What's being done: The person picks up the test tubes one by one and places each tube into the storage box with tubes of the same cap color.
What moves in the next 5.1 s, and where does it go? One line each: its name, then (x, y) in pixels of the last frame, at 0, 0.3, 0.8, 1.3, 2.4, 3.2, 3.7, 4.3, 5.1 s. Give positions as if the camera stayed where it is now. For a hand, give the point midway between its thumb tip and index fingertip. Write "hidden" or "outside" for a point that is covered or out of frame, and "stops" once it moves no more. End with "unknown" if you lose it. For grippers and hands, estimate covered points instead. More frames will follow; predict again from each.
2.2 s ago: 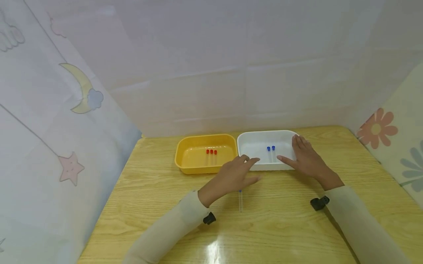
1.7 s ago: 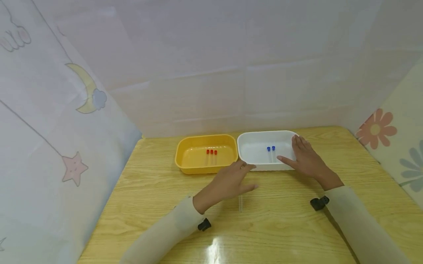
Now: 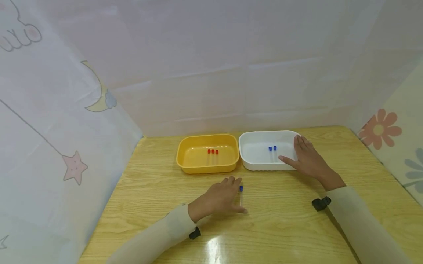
clear test tube with blue cap: (241, 198) (241, 198) (241, 198) (241, 198) (243, 196) (247, 195) (251, 195) (253, 190) (259, 181)
left hand: (249, 196) (249, 198) (249, 200) (247, 201) (247, 201) (251, 198) (256, 197) (260, 190) (264, 183)

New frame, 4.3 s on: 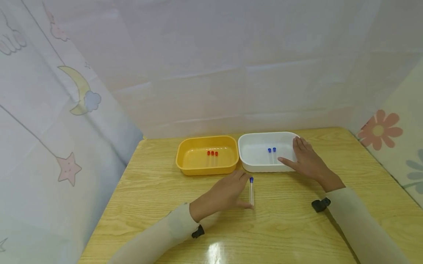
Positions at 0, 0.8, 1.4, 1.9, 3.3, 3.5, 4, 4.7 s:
clear test tube with blue cap: (252, 191) (257, 183) (260, 179) (261, 173) (264, 159) (264, 158) (263, 154) (263, 152)
left hand: (259, 191) (263, 184) (267, 181) (267, 175) (270, 161) (270, 159) (269, 155) (268, 153)

